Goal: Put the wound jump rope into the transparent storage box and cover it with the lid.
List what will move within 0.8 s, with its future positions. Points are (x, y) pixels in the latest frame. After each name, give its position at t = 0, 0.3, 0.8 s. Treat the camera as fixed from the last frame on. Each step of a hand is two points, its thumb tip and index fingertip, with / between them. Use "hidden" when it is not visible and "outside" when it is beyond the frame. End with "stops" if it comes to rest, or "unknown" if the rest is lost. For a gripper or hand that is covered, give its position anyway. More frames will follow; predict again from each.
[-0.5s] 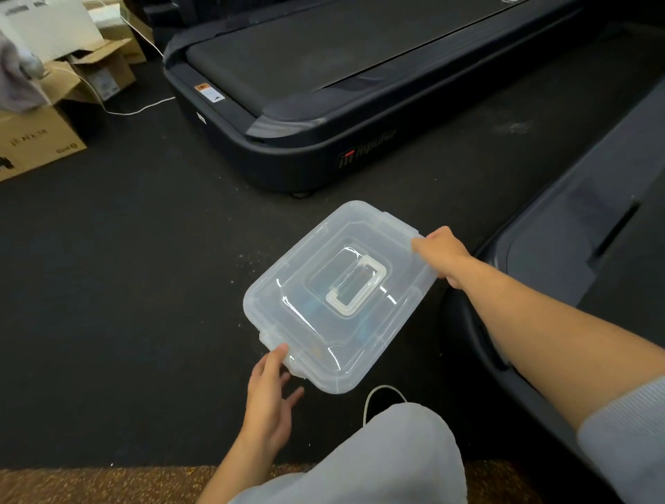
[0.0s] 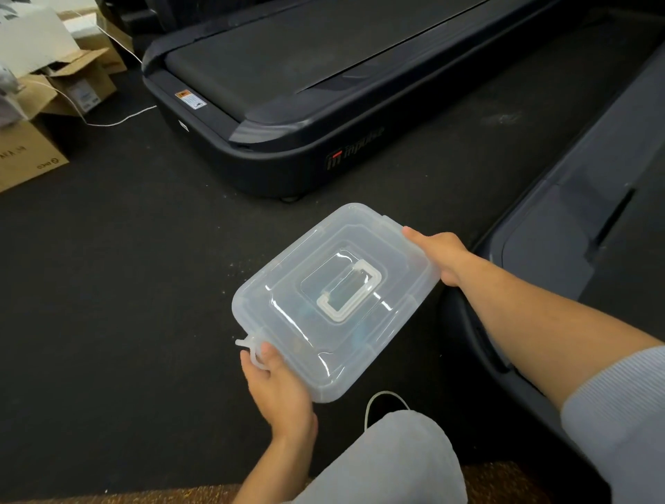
left hand: (266, 340)/(267, 331) (296, 338)/(257, 333) (290, 340)/(249, 332)
right hand: (401, 228)/(415, 247) (401, 220)/(403, 247) (390, 235)/(398, 229)

